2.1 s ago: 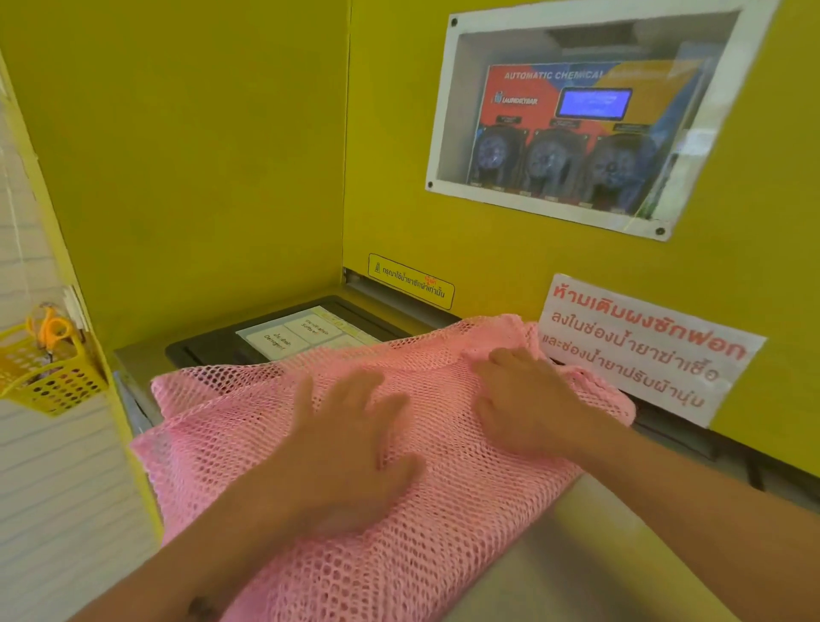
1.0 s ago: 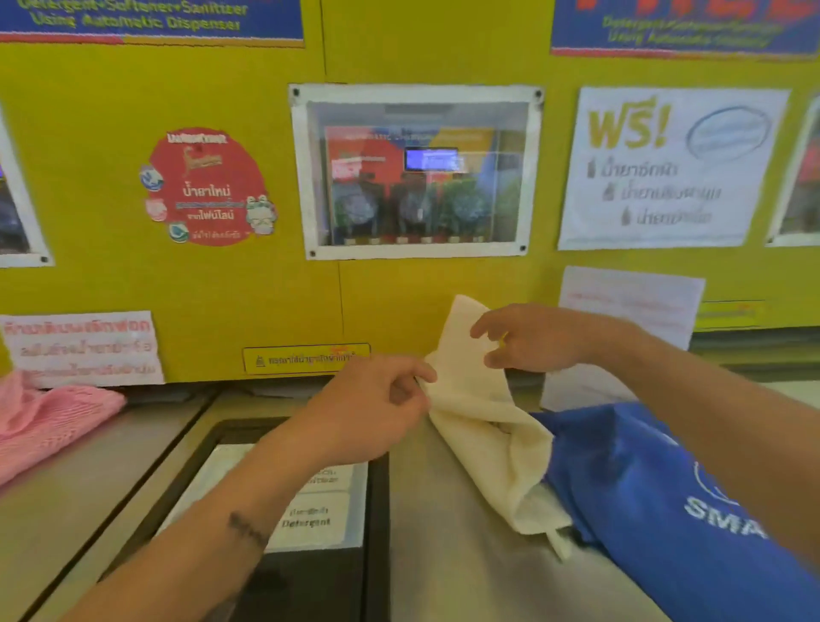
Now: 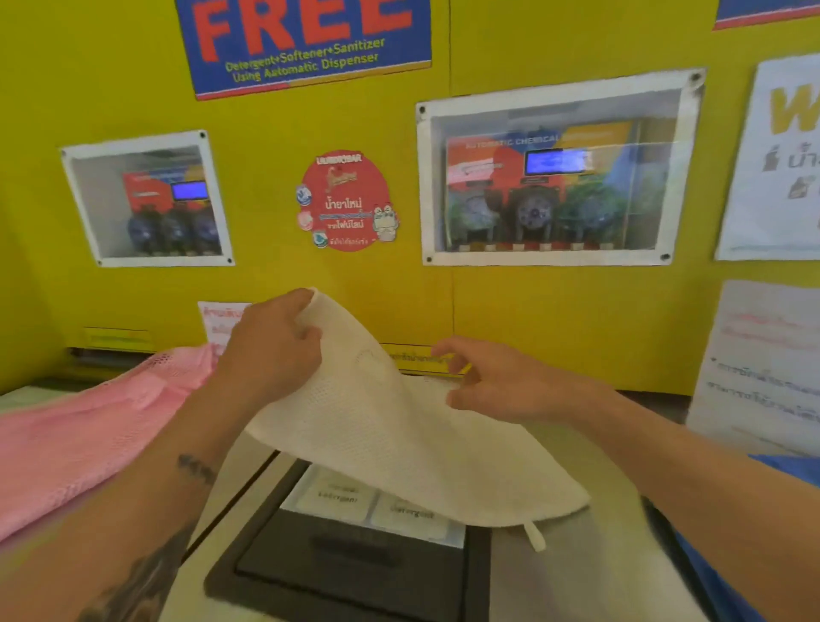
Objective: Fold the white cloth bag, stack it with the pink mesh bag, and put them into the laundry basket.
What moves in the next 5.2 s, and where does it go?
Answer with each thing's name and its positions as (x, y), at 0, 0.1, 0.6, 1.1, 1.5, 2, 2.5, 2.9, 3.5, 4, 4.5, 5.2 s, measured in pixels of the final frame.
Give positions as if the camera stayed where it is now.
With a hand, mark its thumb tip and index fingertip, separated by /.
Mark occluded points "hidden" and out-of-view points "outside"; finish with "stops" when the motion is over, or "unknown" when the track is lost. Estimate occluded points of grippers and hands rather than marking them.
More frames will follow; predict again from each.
pink mesh bag: (83, 442) (83, 442) (83, 442) (83, 442) (83, 442) (83, 442) outside outside (82, 605) outside (61, 608) (19, 537)
white cloth bag: (397, 430) (347, 451) (292, 478) (163, 449) (56, 468) (45, 459) outside (18, 445) (102, 458) (150, 474) (125, 466) (68, 441)
left hand: (305, 332)/(297, 288) (238, 370)/(238, 315) (150, 463)/(169, 432) outside outside outside outside outside outside outside/(138, 536) outside/(91, 564) outside/(6, 506)
right hand: (436, 398)/(422, 353) (405, 416)/(392, 366) (373, 434)/(374, 395) (296, 370)/(281, 333) (126, 385)/(136, 365) (56, 463)/(60, 459) outside outside (214, 504)/(160, 520) (199, 613)/(180, 527) (201, 532)/(177, 521) (224, 423)/(217, 436)

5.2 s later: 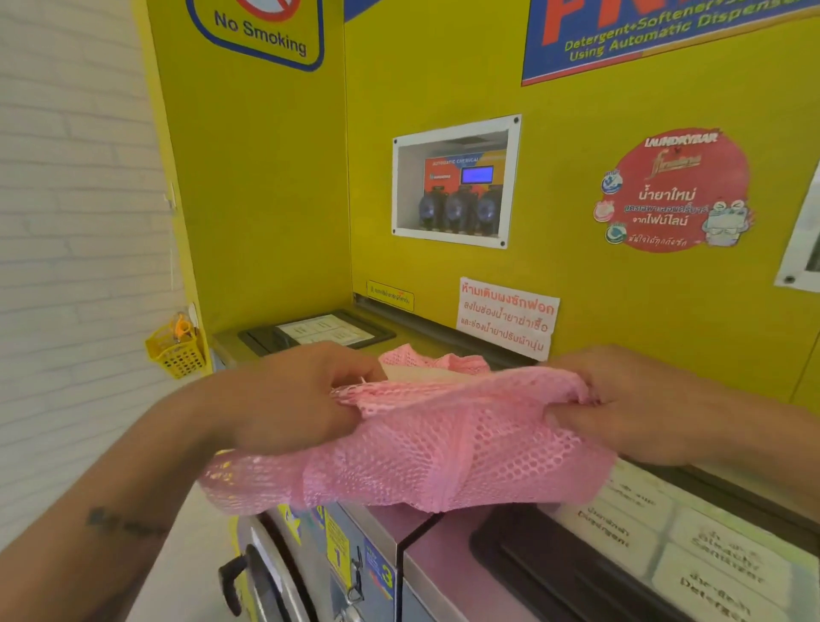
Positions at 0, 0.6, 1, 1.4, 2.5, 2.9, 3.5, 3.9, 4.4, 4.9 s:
pink mesh bag: (429, 449) (429, 429) (450, 458) (432, 443) (192, 555) outside outside outside outside hidden
white cloth bag: (420, 375) (466, 407) (489, 424) (508, 438) outside outside outside hidden hidden hidden
left hand: (363, 408)/(384, 411) (382, 325)/(393, 297) (407, 380)/(417, 356) (361, 344)/(374, 319) (46, 601)/(47, 540) outside outside outside outside outside
right hand: (532, 405)/(525, 415) (448, 345)/(446, 324) (442, 385)/(443, 371) (417, 386)/(430, 354) (228, 541)/(195, 474) outside outside outside outside outside

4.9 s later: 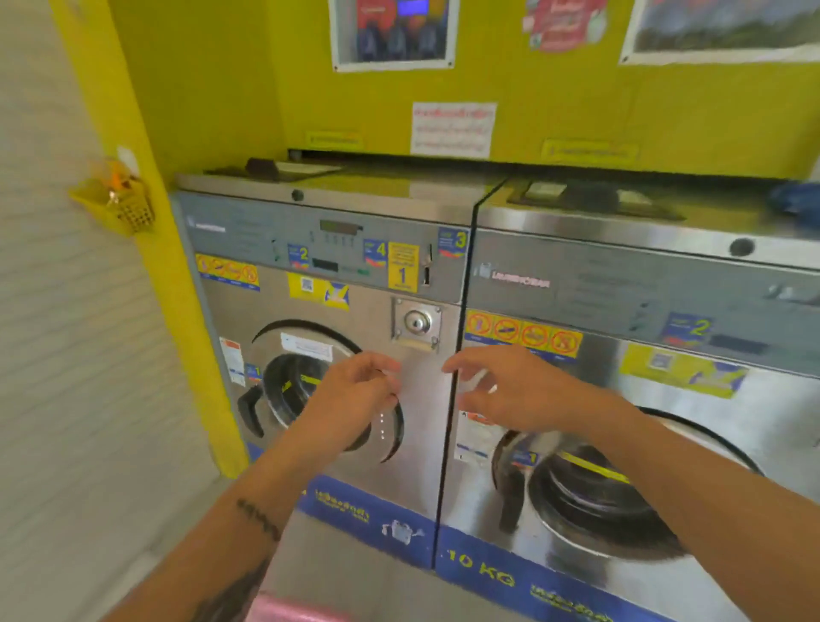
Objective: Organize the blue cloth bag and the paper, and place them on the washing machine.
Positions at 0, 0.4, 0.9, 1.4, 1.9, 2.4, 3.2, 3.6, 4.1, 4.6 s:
blue cloth bag: (797, 203) (797, 203) (797, 203) outside outside (638, 108) (365, 172) (371, 167) (361, 168) (358, 165)
white paper notice: hidden outside outside outside outside (700, 78) (446, 121) (442, 122) stops
left hand: (393, 384)/(404, 371) (553, 216)/(586, 202) (814, 158)/outside outside outside (591, 103)/(609, 108) (359, 172)/(370, 170) (372, 168)/(369, 163) (357, 168)/(359, 161) (357, 163)/(352, 146)
right hand: (454, 400)/(442, 372) (648, 255)/(630, 225) outside outside outside (732, 87)/(725, 62) (473, 122)/(463, 111) (470, 123)/(460, 112) (473, 122)/(465, 115) (467, 136)/(464, 117)

